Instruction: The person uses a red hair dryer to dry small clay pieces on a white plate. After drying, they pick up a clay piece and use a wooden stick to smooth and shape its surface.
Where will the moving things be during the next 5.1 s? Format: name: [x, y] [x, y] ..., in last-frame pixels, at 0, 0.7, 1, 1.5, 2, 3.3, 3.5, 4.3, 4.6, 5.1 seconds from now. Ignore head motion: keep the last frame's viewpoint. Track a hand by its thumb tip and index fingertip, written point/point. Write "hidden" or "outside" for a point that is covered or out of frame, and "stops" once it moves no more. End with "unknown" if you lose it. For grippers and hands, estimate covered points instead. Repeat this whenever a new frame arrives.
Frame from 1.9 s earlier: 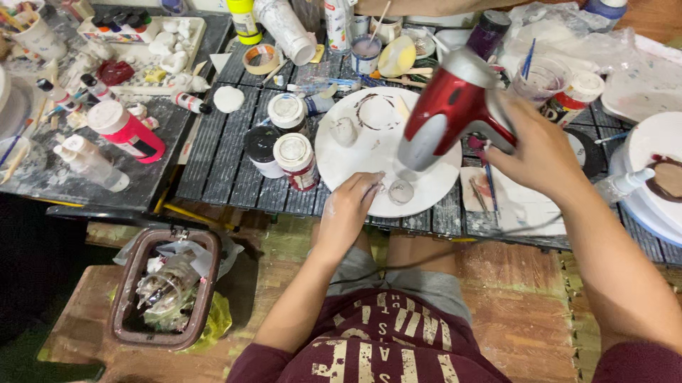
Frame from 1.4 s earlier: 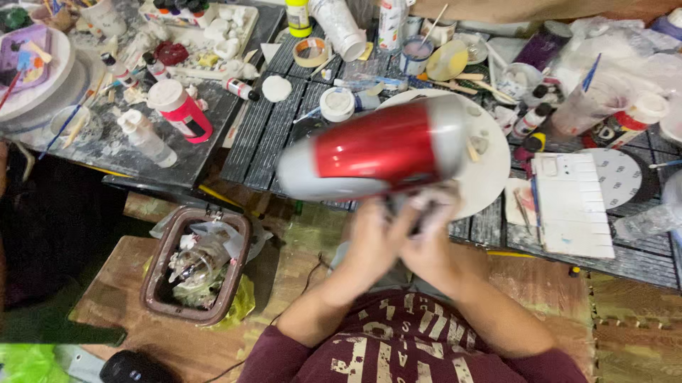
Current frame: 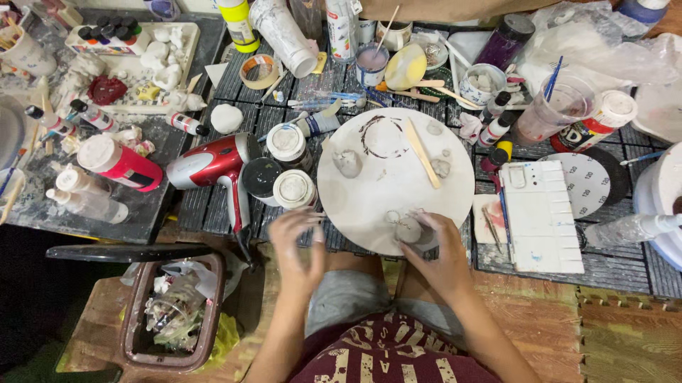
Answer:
round gray clay piece with metal ring: [407, 229] [423, 228] [430, 227] [432, 210] [443, 208] [460, 204] [450, 203] [415, 204] stops
left hand: [316, 230]/[312, 220] [418, 257]/[418, 198] [425, 237]/[433, 209] [425, 220]/[433, 197] [438, 220]/[439, 185] [443, 208]/[437, 172] [420, 206]/[432, 189] [399, 202]/[420, 197] [406, 213]/[410, 197] [415, 223]/[411, 189]
right hand: [400, 247]/[420, 211] [431, 249]/[425, 204] [440, 247]/[433, 192] [434, 235]/[464, 196] [439, 226]/[459, 197] [453, 215]/[481, 210] [441, 217]/[460, 212] [415, 227]/[448, 192] [434, 209]/[423, 181] [445, 203]/[429, 180]

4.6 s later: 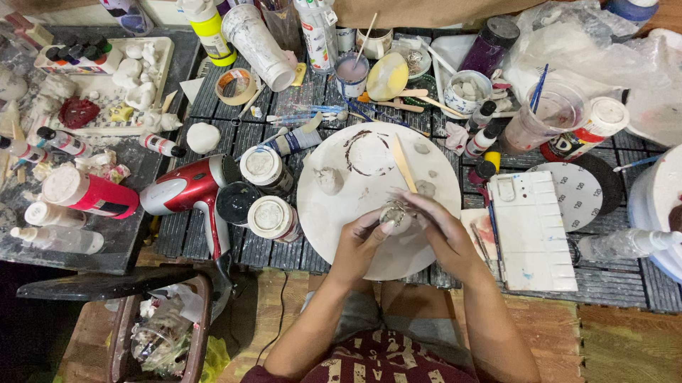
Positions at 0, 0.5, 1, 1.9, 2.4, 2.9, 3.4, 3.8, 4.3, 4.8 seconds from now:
round gray clay piece with metal ring: [395, 219] [395, 218] [391, 213] [383, 208] [385, 210] [378, 201] [378, 201] [378, 203] [380, 203] [384, 204]
round yellow sponge: [387, 77] [387, 77] [387, 77] [387, 77] [387, 77] [385, 70] [456, 184] [438, 198] [418, 208] [425, 207]
left hand: [390, 227]/[395, 210] [400, 239]/[394, 205] [395, 233]/[391, 197] [377, 211]/[382, 193] [373, 210]/[388, 194] [370, 204]/[376, 190] [367, 189]/[387, 191] [364, 186]/[386, 191] [368, 189]/[381, 187] [369, 189]/[384, 188]
right hand: [419, 223]/[406, 195] [428, 218]/[413, 194] [426, 216]/[398, 207] [413, 255]/[406, 229] [430, 116]/[434, 98] [401, 78]/[407, 67] [494, 156]/[473, 152] [446, 193]/[455, 169] [426, 215]/[417, 198] [429, 216]/[427, 200]

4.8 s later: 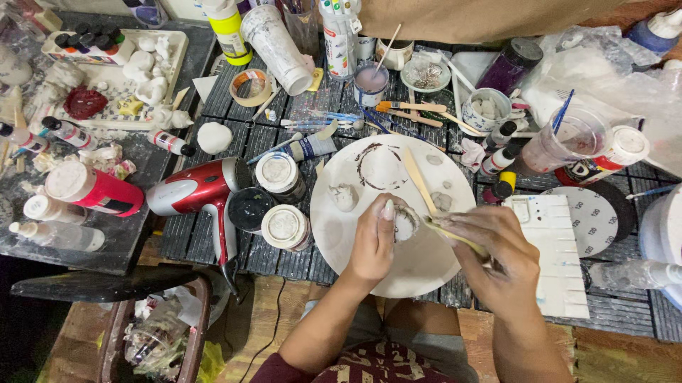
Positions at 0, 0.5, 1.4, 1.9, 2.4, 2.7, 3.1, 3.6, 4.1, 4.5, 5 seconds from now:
round gray clay piece with metal ring: [402, 222] [400, 220] [401, 220] [400, 220] [406, 221] [408, 216] [429, 255] [378, 210] [398, 217] stops
round yellow sponge: [456, 236] [448, 232] [430, 235] [425, 245] [434, 230] [489, 243] [495, 239] [487, 242] [468, 249] [439, 261] [439, 257]
left hand: [388, 206]/[402, 205] [381, 204]/[405, 207] [383, 196]/[412, 212] [386, 197]/[411, 213] [391, 201]/[415, 211] [414, 215]/[411, 205] [444, 256]/[436, 231] [373, 189]/[387, 210] [378, 194]/[407, 208] [380, 197]/[405, 206] [388, 203]/[391, 189]
right hand: [449, 238]/[450, 224] [443, 234]/[448, 225] [427, 247]/[432, 247] [430, 252]/[433, 249] [437, 245]/[444, 244] [483, 242]/[491, 241] [495, 233]/[508, 230] [484, 235]/[498, 228] [464, 251]/[481, 244] [428, 255]/[436, 252] [428, 252]/[437, 248]

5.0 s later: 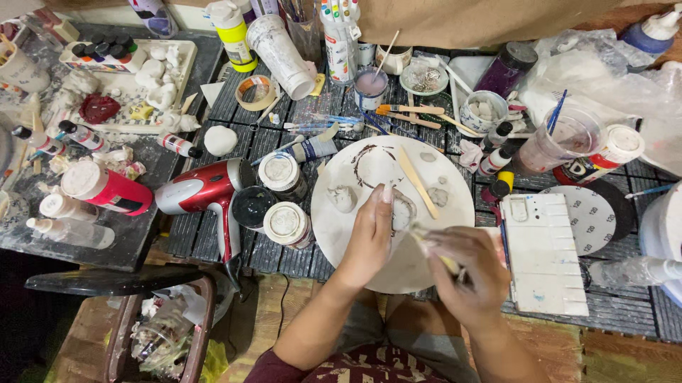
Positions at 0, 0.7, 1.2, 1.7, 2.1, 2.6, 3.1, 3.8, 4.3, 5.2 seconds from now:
round gray clay piece with metal ring: [399, 213] [400, 211] [401, 210] [405, 212] [394, 212] [393, 216] [404, 242] [413, 247] stops
round yellow sponge: [437, 251] [430, 251] [431, 241] [426, 238] [473, 215] [461, 143] [461, 152] stops
left hand: [387, 199]/[390, 186] [391, 197]/[393, 202] [393, 199]/[390, 197] [394, 200]/[391, 196] [382, 195]/[392, 197] [379, 194]/[402, 215] [384, 213]/[411, 222] [411, 231]/[408, 229] [406, 223]/[402, 219] [381, 256]/[380, 233]
right hand: [425, 246]/[434, 240] [420, 246]/[426, 237] [419, 237]/[424, 233] [415, 237]/[417, 232] [466, 218]/[479, 207] [451, 150]/[450, 128] [404, 272]/[407, 228] [412, 264]/[418, 231] [418, 268]/[419, 233] [412, 268]/[417, 232]

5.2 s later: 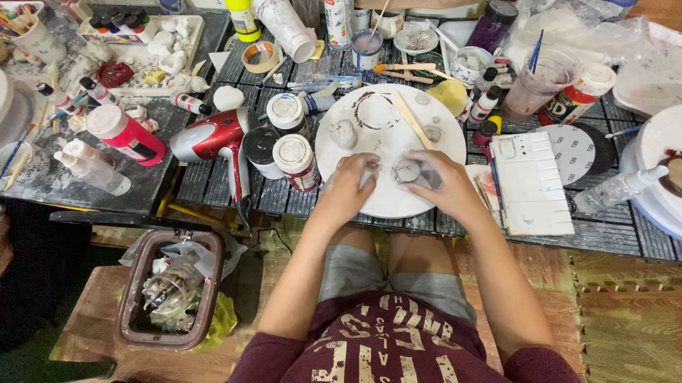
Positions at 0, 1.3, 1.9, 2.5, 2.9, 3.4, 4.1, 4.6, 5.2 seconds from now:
round gray clay piece with metal ring: [406, 170] [417, 171] [416, 176] [419, 174] [416, 204] [419, 208] [418, 211] [415, 212] [409, 192]
left hand: [377, 178]/[375, 158] [391, 181]/[395, 165] [394, 168]/[391, 156] [389, 185]/[385, 158] [415, 218]/[418, 189] [416, 220]/[419, 196] [419, 225]/[423, 199] [407, 222]/[409, 193] [393, 202]/[395, 159]
right hand: [405, 189]/[409, 155] [415, 186]/[429, 154] [416, 195]/[433, 158] [419, 191]/[430, 156] [426, 210]/[425, 181] [425, 217]/[425, 190] [423, 217]/[428, 194] [425, 226]/[432, 198] [418, 205]/[426, 190]

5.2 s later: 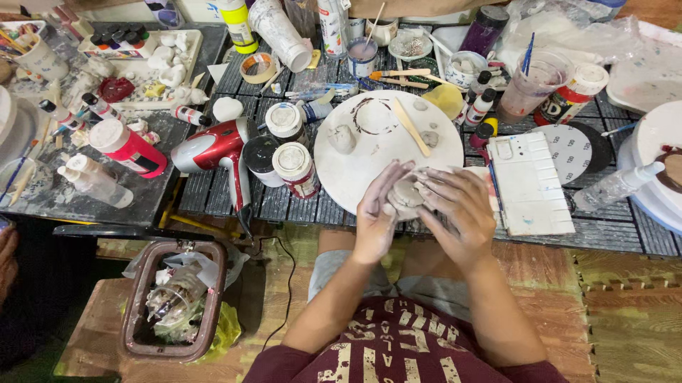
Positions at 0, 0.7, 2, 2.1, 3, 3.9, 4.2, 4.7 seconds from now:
round gray clay piece with metal ring: [407, 195] [395, 191] [404, 185] [403, 183] [382, 181] [381, 177] stops
left hand: [392, 204]/[393, 163] [376, 185]/[403, 178] [410, 201]/[406, 169] [411, 199]/[406, 167] [392, 195]/[374, 161] [367, 170]/[369, 163] [360, 171]/[361, 164] [363, 170]/[364, 164]
right hand: [417, 207]/[424, 192] [408, 208]/[413, 180] [428, 168]/[415, 167] [424, 168]/[418, 161] [401, 173]/[404, 159] [417, 145]/[425, 127] [414, 145]/[427, 131] [420, 148]/[431, 134]

